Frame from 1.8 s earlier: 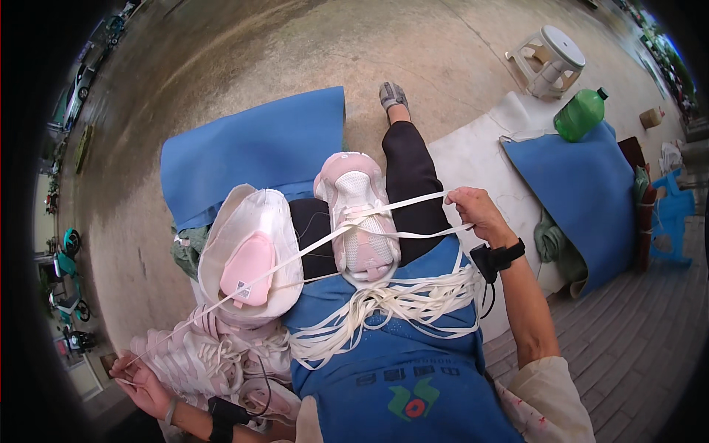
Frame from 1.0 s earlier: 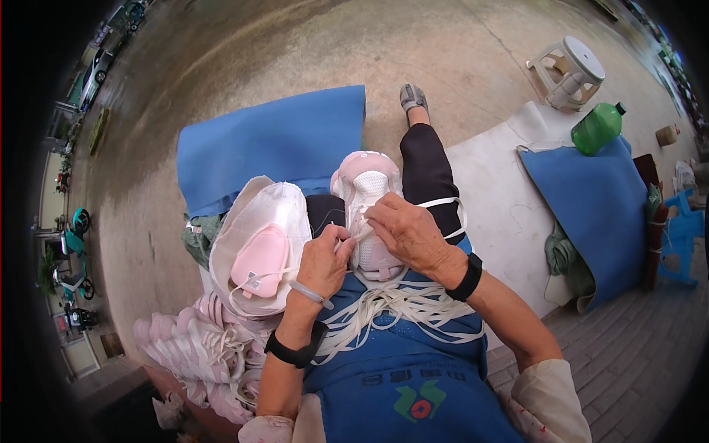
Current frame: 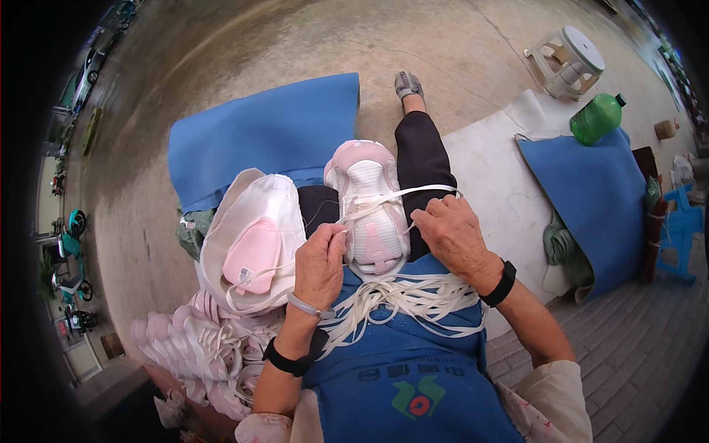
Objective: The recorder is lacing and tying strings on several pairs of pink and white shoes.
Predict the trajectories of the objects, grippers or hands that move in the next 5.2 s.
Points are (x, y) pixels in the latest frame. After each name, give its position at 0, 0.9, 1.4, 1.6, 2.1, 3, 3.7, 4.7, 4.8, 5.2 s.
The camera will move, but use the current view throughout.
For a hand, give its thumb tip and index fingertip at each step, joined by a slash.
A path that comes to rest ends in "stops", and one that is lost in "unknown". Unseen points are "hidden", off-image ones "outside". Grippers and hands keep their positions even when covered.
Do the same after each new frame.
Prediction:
left hand: (340, 233)/(343, 229) (344, 214)/(345, 216) (343, 209)/(344, 214) (341, 207)/(343, 214) (348, 207)/(347, 212) (351, 207)/(347, 206) (350, 207)/(349, 203) (344, 203)/(336, 198) stops
right hand: (423, 226)/(422, 222) (407, 210)/(409, 208) (402, 203)/(406, 205) (400, 204)/(406, 208) (393, 203)/(401, 210) (400, 228)/(405, 216) (396, 220)/(396, 213) (359, 219)/(361, 204) (359, 218)/(360, 205) (354, 215)/(355, 208)

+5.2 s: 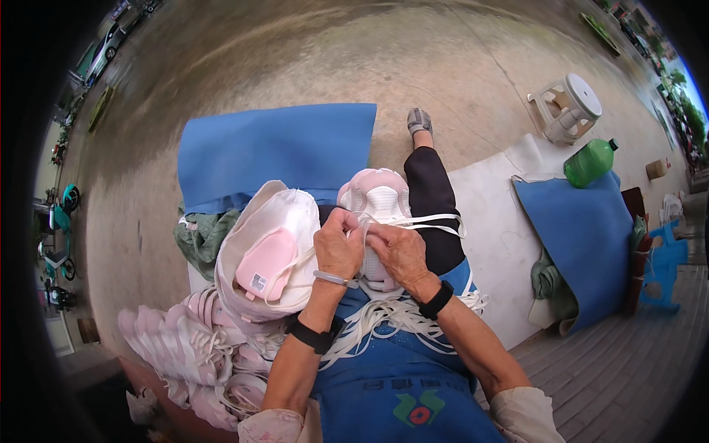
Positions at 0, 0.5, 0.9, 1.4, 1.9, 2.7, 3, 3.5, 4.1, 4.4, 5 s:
pink and white shoe upper: (379, 228) (377, 223) (375, 212) (376, 219) (384, 229) (391, 237) (391, 237) (391, 237) (387, 232) stops
white shoelace: (387, 221) (393, 227) (398, 221) (388, 222) (384, 229) (400, 236) (401, 245) (402, 240) (387, 235) stops
left hand: (359, 226)/(352, 224) (359, 233)/(355, 233) (358, 232)/(354, 224) (360, 244)/(357, 232) (364, 266)/(371, 281) (349, 321)/(357, 335) (204, 351)/(219, 361) (130, 354)/(140, 348) (371, 239)/(369, 233) (368, 232)/(367, 229) (367, 232)/(357, 235)
right hand: (367, 238)/(368, 231) (363, 242)/(367, 240) (360, 233)/(362, 230) (363, 236)/(370, 238) (385, 322)/(387, 326) (512, 315)/(508, 329) (650, 284)/(646, 290) (459, 233)/(459, 233) (401, 250)/(407, 237) (398, 260)/(401, 251) (396, 238)/(400, 233)

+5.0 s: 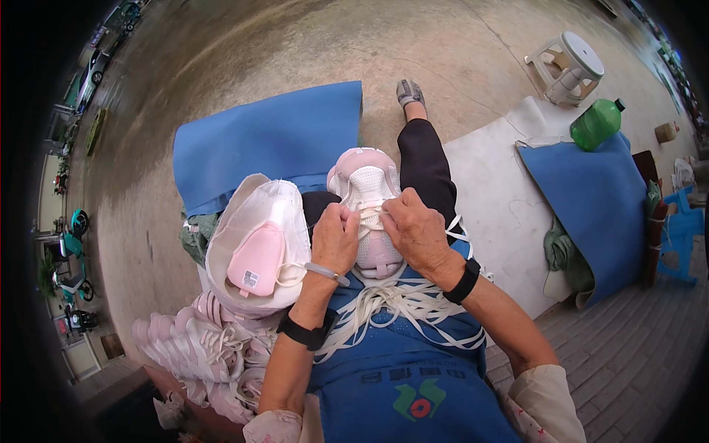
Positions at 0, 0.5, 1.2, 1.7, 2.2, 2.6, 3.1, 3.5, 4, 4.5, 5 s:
left hand: (356, 214)/(346, 218) (356, 213)/(346, 217) (368, 225)/(361, 220) (371, 233)/(366, 227) (361, 215)/(351, 223) (365, 215)/(354, 223) (355, 261)/(347, 250) (356, 255)/(347, 244) (345, 258)/(339, 255) (331, 253)/(327, 253) (329, 247)/(329, 229)
right hand: (386, 218)/(390, 212) (399, 206)/(406, 206) (389, 214)/(397, 210) (394, 210)/(401, 211) (393, 211)/(396, 206) (385, 217)/(387, 209) (394, 228)/(398, 216) (407, 238)/(413, 223) (414, 263)/(419, 257) (438, 246)/(434, 240) (421, 251)/(421, 241)

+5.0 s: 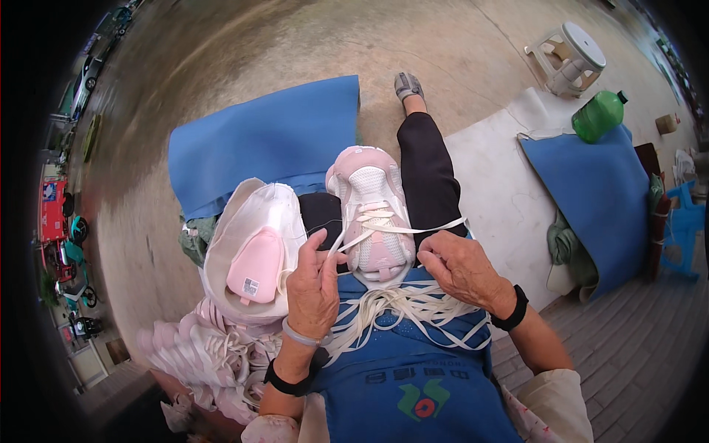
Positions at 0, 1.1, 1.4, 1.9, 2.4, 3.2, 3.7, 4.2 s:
white shoelace: (376, 224) (377, 221) (377, 221) (377, 218) (376, 218) (381, 206) stops
left hand: (330, 254)/(330, 235) (344, 243)/(342, 240) (344, 236)/(342, 235) (345, 226)/(345, 224) (356, 227)/(349, 225) (350, 229)/(352, 213) (358, 229)/(356, 211) (365, 231)/(360, 214)
right hand: (425, 254)/(425, 244) (417, 227)/(418, 224) (411, 224)/(414, 221) (406, 213)/(414, 219) (402, 217)/(410, 219) (414, 229)/(415, 221) (413, 223)/(409, 210) (410, 223)/(411, 217)

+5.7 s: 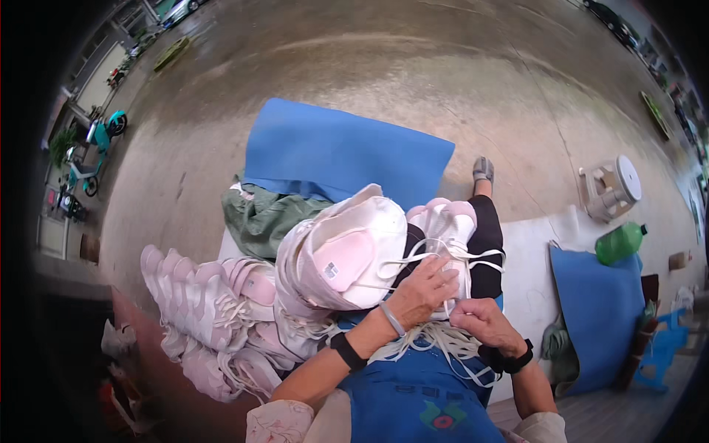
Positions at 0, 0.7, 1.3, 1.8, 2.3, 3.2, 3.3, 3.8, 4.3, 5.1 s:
white shoelace: (452, 248) (453, 256) (466, 253) (456, 254) (453, 253) (452, 252) (452, 253) (452, 252) (451, 251) (462, 255)
left hand: (444, 298)/(457, 285) (413, 332)/(408, 334) (386, 248)/(392, 239) (433, 275)/(433, 268) (437, 271)/(444, 262) (434, 269)/(437, 264) (434, 266)/(437, 262) (436, 269)/(438, 263) (435, 269)/(436, 264) (419, 262)/(414, 275)
right hand: (453, 319)/(454, 324) (479, 290)/(475, 281) (489, 286)/(486, 284) (462, 275)/(464, 274) (457, 273)/(458, 274) (460, 274)/(458, 268) (459, 276)/(458, 270) (456, 275)/(459, 269) (454, 273)/(456, 266) (426, 306)/(428, 303)

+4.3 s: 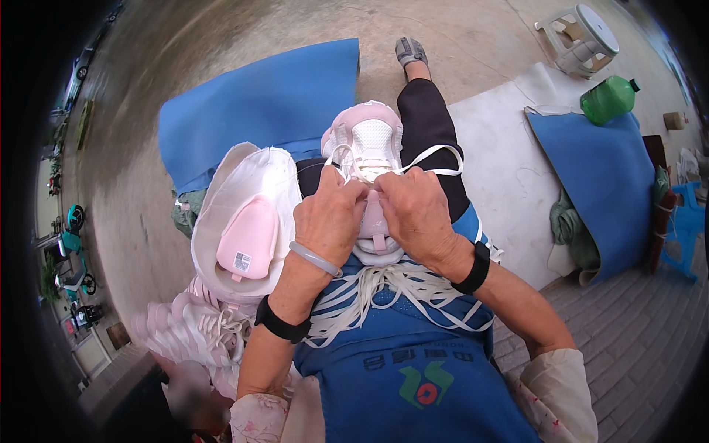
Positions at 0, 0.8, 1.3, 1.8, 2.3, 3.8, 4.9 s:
white shoelace: (372, 171) (373, 180) (374, 176) (375, 171) (373, 171) (347, 175) (362, 184)
left hand: (361, 202)/(361, 195) (315, 215)/(326, 228) (326, 248)/(328, 245) (356, 212)/(349, 203) (365, 209)/(360, 200) (346, 256)/(348, 247) (300, 279)/(298, 295)
right hand: (387, 198)/(385, 188) (341, 273)/(345, 266) (356, 302)/(352, 291) (396, 203)/(395, 187) (396, 201)/(395, 193) (360, 212)/(351, 200) (393, 183)/(387, 184)

